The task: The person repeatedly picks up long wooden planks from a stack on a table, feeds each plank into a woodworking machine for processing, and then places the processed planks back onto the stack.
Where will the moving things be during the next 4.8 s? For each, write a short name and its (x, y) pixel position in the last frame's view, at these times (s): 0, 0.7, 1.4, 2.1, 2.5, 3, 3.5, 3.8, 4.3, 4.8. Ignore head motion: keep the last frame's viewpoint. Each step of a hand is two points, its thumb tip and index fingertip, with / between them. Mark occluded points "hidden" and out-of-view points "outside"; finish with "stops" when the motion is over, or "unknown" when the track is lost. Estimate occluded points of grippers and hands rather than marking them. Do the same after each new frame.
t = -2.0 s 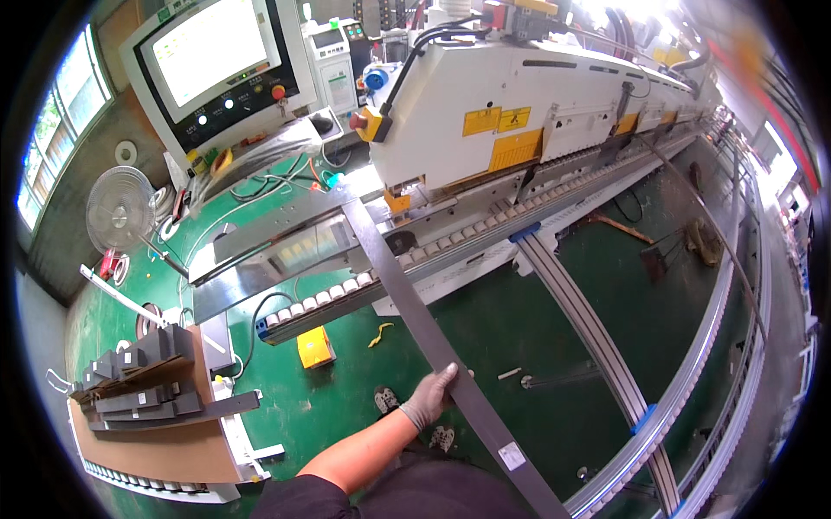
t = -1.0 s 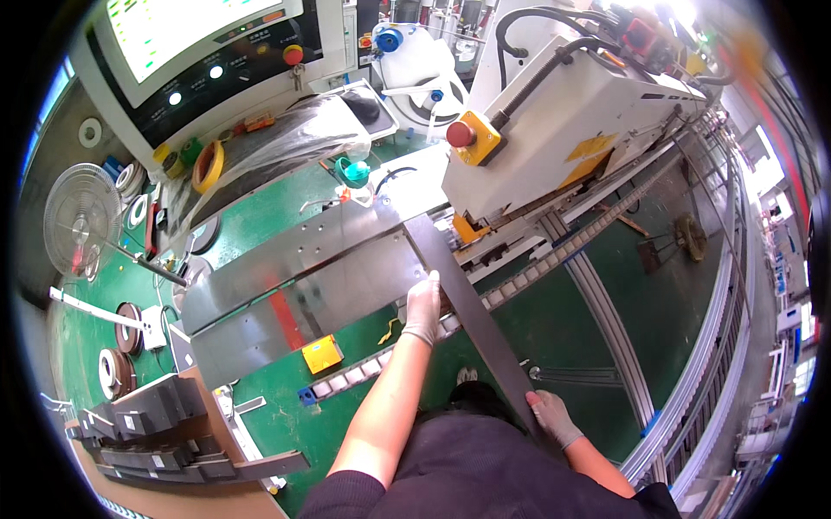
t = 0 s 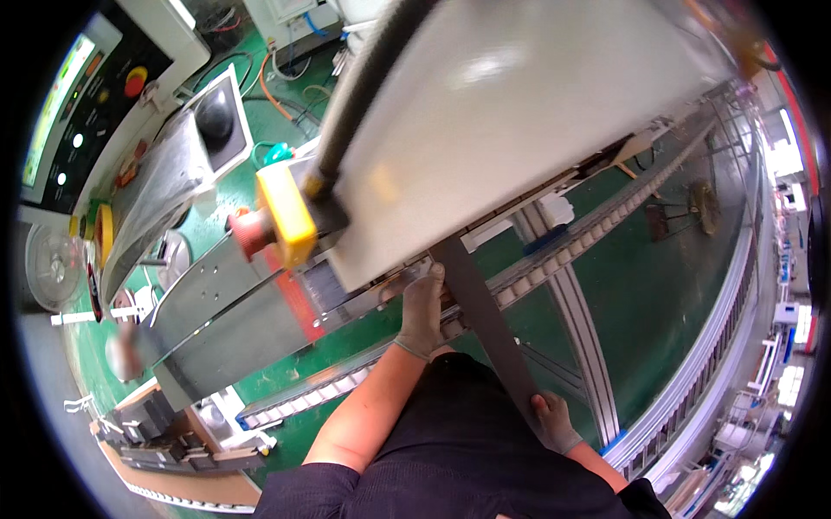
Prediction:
long dark gray plank: (493, 331) (725, 495) stops
long dark gray plank: (195, 465) (196, 471) (198, 478) (197, 472) (206, 485) (200, 482) (195, 490) (214, 493) (264, 510) outside
left hand: (434, 263)/(454, 278) (498, 268)/(490, 266) (250, 453)/(250, 458) (249, 438)/(257, 432) (278, 470)/(282, 464) (272, 456)/(275, 451) (268, 479)/(267, 490) (300, 464)/(305, 465) (316, 466)/(322, 458) (270, 500)/(273, 491)
right hand: (532, 397)/(536, 404) (536, 311)/(551, 292) (360, 355)/(363, 337) (333, 351)/(352, 338) (332, 352)/(350, 338) (336, 342)/(355, 330) (334, 339)/(351, 328) (331, 352)/(334, 335) (407, 469)/(382, 451) (632, 388)/(631, 383)

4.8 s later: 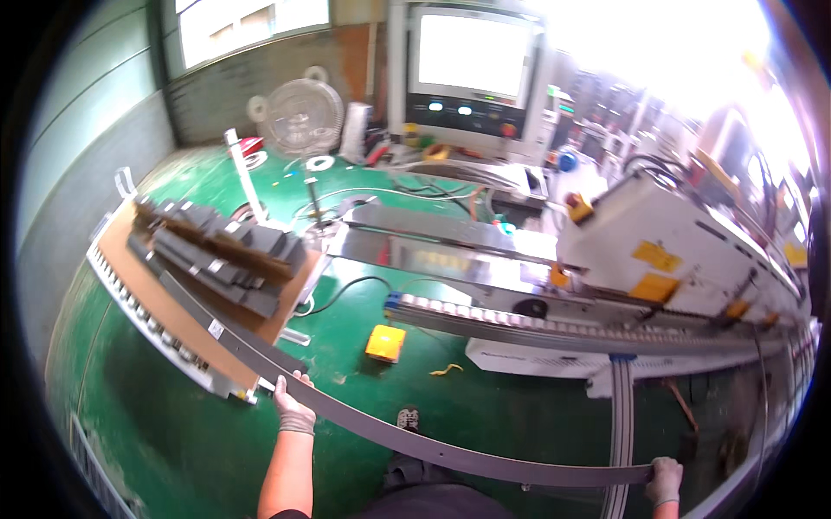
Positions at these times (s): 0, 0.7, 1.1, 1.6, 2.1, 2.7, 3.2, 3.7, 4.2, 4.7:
long dark gray plank: (370, 427) (496, 422) (510, 420) (562, 347) (527, 312) (535, 318) (580, 337) (638, 334) (712, 370) (712, 370)
left hand: (285, 374)/(302, 372) (470, 371)/(483, 377) (520, 381)/(525, 386) (516, 371)/(510, 378) (510, 319)/(510, 321) (526, 311)/(524, 329) (565, 317)/(564, 329) (610, 320)/(606, 334) (529, 350)/(525, 336) (303, 367)/(298, 381)

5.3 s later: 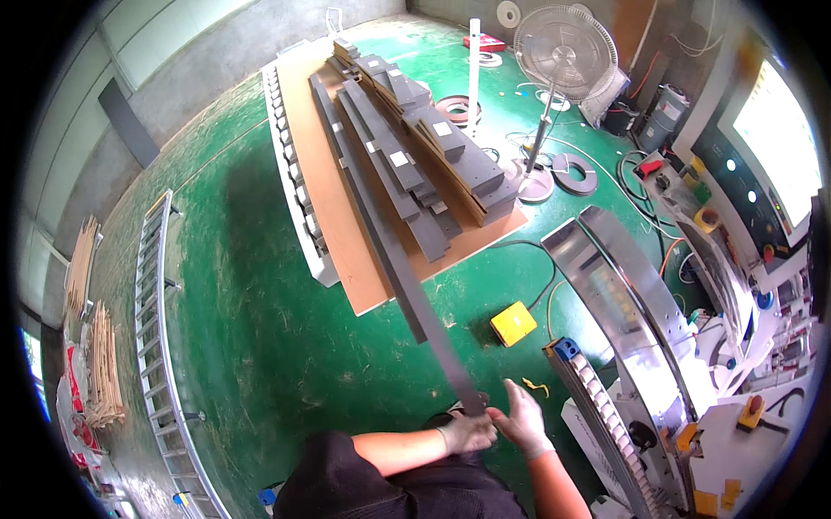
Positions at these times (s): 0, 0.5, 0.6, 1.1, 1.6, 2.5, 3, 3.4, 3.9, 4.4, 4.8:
long dark gray plank: (383, 240) (438, 346) (447, 372) (472, 495) outside (564, 482) (610, 455) (627, 454) (635, 491) outside hidden
left hand: (491, 419)/(491, 426) (434, 383)/(454, 400) (418, 354)/(451, 371) (477, 503)/(489, 506) (569, 460)/(573, 465) (611, 435)/(619, 413) (631, 422)/(624, 422) (644, 429)/(628, 435) (647, 458)/(635, 457) (667, 468)/(656, 466) (640, 474)/(633, 468)
right hand: (493, 414)/(513, 383) outside outside outside outside outside outside outside outside outside outside

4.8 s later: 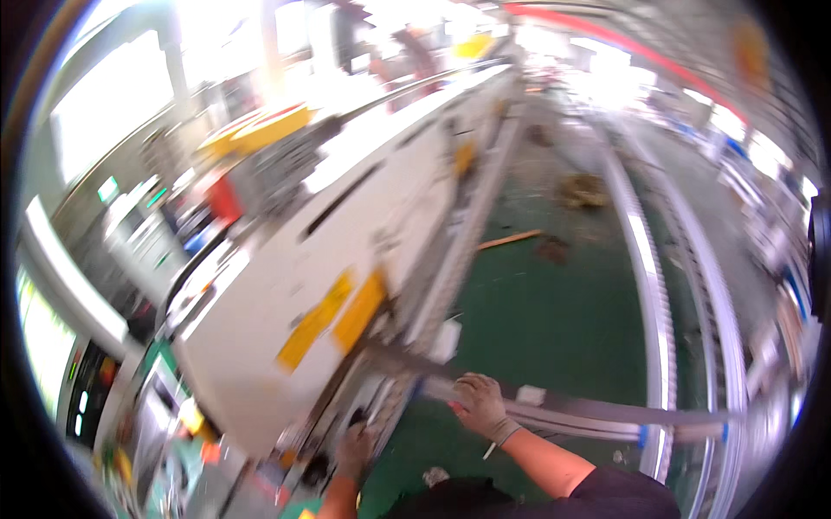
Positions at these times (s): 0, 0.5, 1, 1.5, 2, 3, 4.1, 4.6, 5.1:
long dark gray plank: (539, 402) (434, 384) (434, 384) (434, 384) (434, 384) (434, 384) (434, 384) hidden hidden
long dark gray plank: hidden hidden hidden hidden outside outside outside outside (342, 498)
left hand: (369, 432)/(369, 436) outside outside outside outside outside outside (305, 489)/(318, 493) (311, 481)/(328, 492)
right hand: (453, 411)/(456, 395) (340, 509)/(332, 493) (319, 512)/(323, 497) outside (525, 463)/(508, 462) (713, 484)/(720, 470) outside outside outside

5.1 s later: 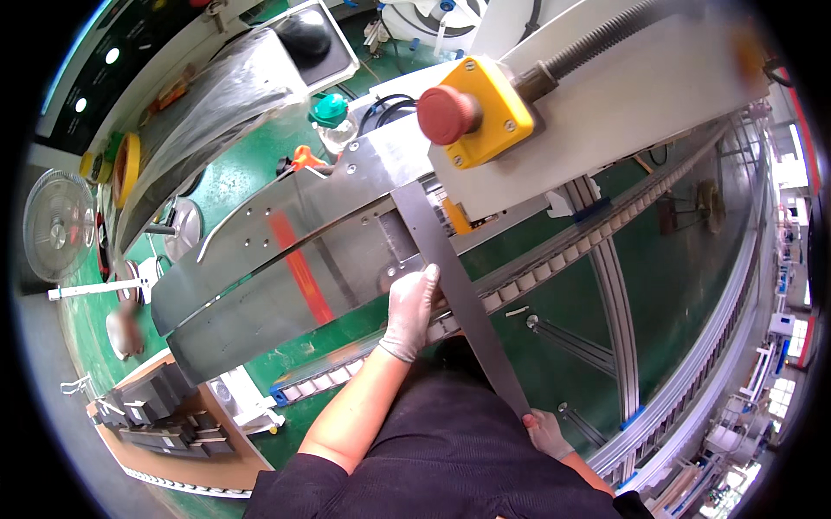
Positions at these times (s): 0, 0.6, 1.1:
long dark gray plank: (467, 309) (538, 294) (604, 255)
left hand: (434, 267)/(443, 289) (504, 227)/(503, 252) (552, 204)/(544, 202)
right hand: (525, 415)/(522, 420) (575, 380)/(570, 386) (620, 298)/(627, 290)

